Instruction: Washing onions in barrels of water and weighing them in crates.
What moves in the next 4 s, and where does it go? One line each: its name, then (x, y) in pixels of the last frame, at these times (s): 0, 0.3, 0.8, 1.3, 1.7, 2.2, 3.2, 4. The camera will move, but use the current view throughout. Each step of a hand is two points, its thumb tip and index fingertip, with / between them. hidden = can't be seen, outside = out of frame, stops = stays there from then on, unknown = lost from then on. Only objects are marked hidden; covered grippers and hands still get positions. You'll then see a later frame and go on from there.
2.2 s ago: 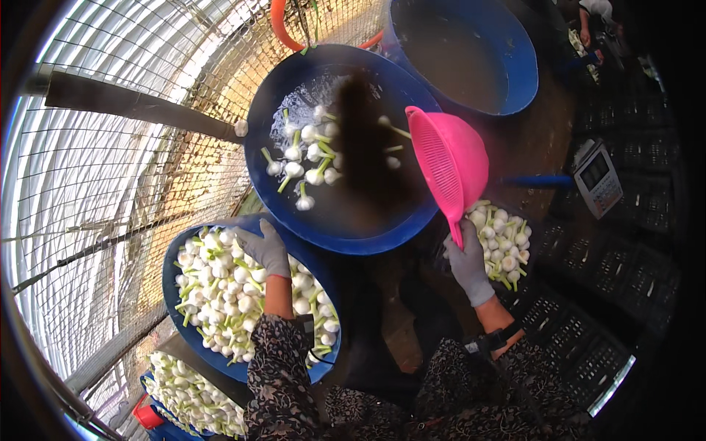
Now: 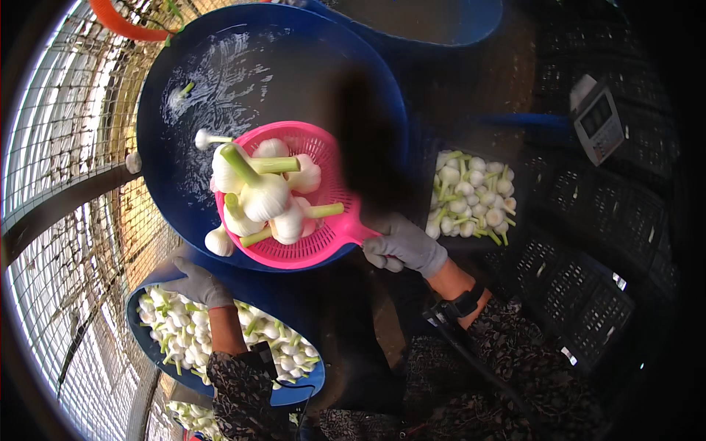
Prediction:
pink plastic colander with handle: (289, 198) (480, 214) (554, 224) (366, 121) (326, 167) (253, 222) (208, 92) (277, 112)
left hand: (179, 255)/(166, 282) (173, 251)/(162, 279) (179, 246)/(164, 276) (184, 252)/(169, 282) (190, 253)/(174, 285) stops
right hand: (368, 245)/(366, 252) (498, 282)/(485, 277) (530, 268)/(540, 257) (416, 180)/(412, 159) (370, 193)/(362, 178) (272, 218)/(272, 220) (248, 108)/(244, 112) (293, 147)/(292, 149)

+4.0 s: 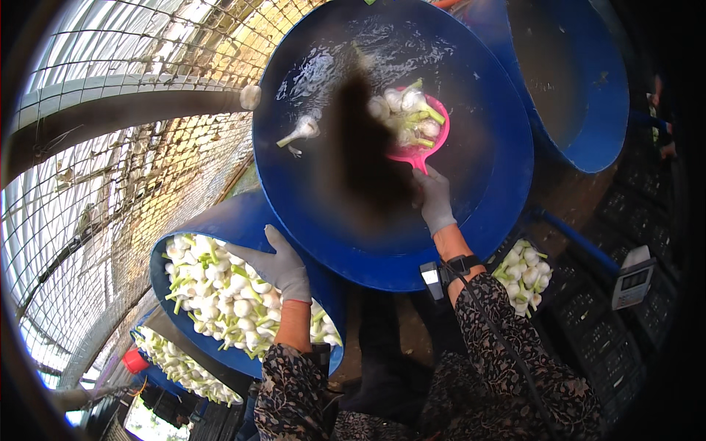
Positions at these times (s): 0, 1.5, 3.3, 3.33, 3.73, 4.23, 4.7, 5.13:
pink plastic colander with handle: (415, 127) (370, 59) (551, 283) (552, 292) (531, 312) (569, 283) (382, 71) (329, 103)
left hand: (268, 227)/(225, 246) (272, 228)/(225, 245) (260, 217)/(212, 238) (259, 216)/(208, 238) (263, 209)/(217, 228) (277, 216)/(229, 235) (274, 223)/(225, 244) (282, 223)/(233, 239)
right hand: (413, 169)/(410, 169) (386, 94)/(389, 111) (525, 328)/(520, 327) (526, 335)/(522, 334) (501, 334)/(510, 327) (523, 320)/(528, 312) (379, 126)/(386, 115) (340, 151)/(342, 144)

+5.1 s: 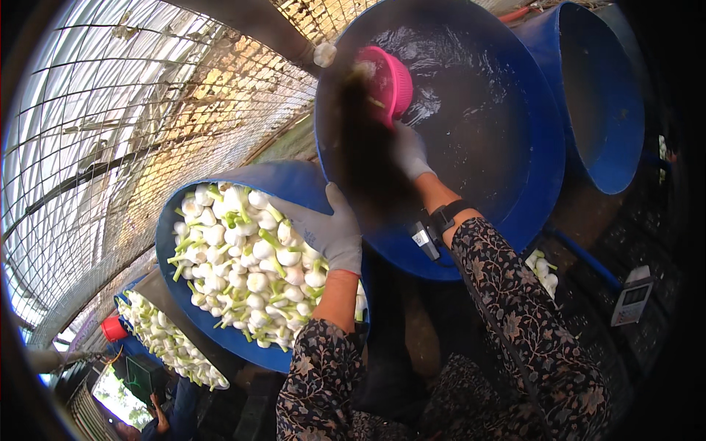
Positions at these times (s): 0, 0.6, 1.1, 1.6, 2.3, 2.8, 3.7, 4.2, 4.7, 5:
pink plastic colander with handle: (384, 85) (401, 158) (439, 213) (446, 241) (550, 299) (534, 272) (497, 276) (493, 275) (512, 278) (472, 232)
left hand: (329, 190)/(269, 199) (334, 181)/(275, 190) (409, 327)/(361, 307) (242, 351)/(209, 326) (212, 328)/(212, 316) (236, 357)/(235, 345) (268, 332)/(260, 316) (277, 348)/(269, 331) (318, 405)/(309, 394) (315, 399)/(308, 390)
right hand: (387, 133)/(389, 128) (430, 227)/(425, 227) (485, 398)/(475, 377) (503, 428)/(495, 420) (537, 376)/(541, 368) (527, 349)/(537, 341) (505, 350)/(505, 345) (504, 349)/(502, 346) (519, 338)/(519, 333) (494, 342)/(495, 332)

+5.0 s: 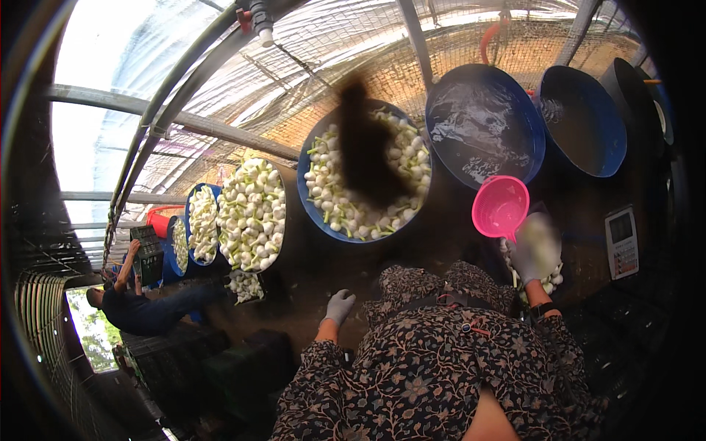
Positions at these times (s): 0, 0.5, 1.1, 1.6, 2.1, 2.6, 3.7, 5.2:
pink plastic colander with handle: (501, 206) (377, 165) (377, 149) (361, 146) stops
left hand: (353, 295)/(347, 292) (320, 290)/(316, 286) (311, 262)/(308, 259) (344, 236)/(342, 229) (383, 193)/(384, 181) (386, 214)/(386, 197) (401, 235)/(401, 219) (442, 164)/(438, 157)
right hand: (510, 241)/(511, 239) (370, 189)/(373, 196) (352, 172)/(364, 165) (520, 322)/(526, 318) (424, 422)/(432, 424) (417, 402)/(421, 402) (408, 400)/(409, 399) (481, 363)/(484, 360)

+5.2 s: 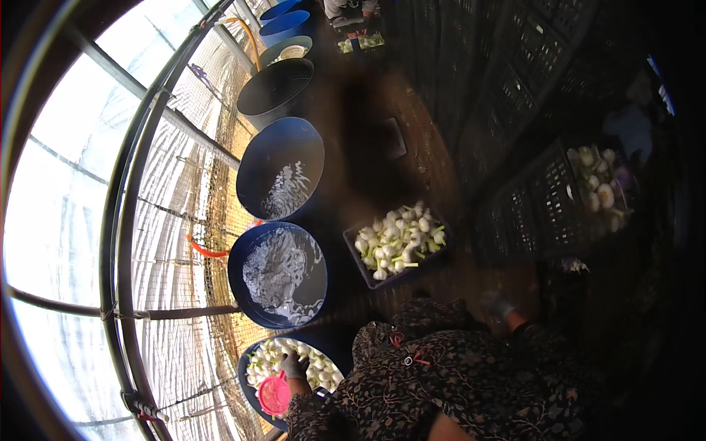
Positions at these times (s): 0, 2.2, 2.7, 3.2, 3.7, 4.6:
left hand: (294, 350)/(290, 350) (356, 320)/(344, 315) (331, 274)/(313, 271) (330, 271)/(327, 275) stops
right hand: (484, 305)/(481, 303) (490, 307)/(490, 306) (461, 287)/(465, 279) (426, 272)/(434, 253) (400, 254)/(406, 231) (383, 262)/(377, 254)

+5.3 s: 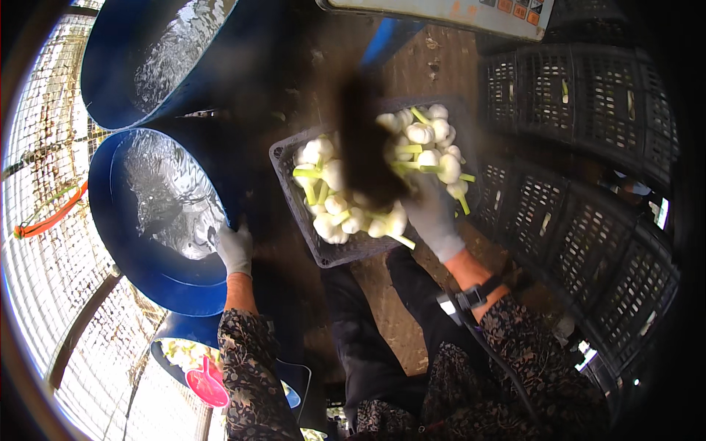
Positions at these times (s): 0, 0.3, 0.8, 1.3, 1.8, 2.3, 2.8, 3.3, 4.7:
white onion with green stalk: hidden hidden hidden (441, 114) (444, 113) (457, 125) (459, 118) (485, 159) hidden
left hand: (246, 215)/(240, 213) (252, 209)/(244, 209) (249, 211)/(243, 211) (243, 215)/(236, 214) (243, 214)/(235, 214) (245, 211)/(237, 211) (244, 211)/(236, 211) (293, 212)/(270, 198) (412, 200)/(410, 199)
right hand: (398, 198)/(410, 182) (388, 224)/(397, 201) (444, 179)/(452, 162) (445, 126)/(444, 122) (445, 129)/(440, 116) (455, 126)/(455, 125) (459, 114)/(453, 122) (473, 164)/(466, 151) (455, 206)/(456, 187)

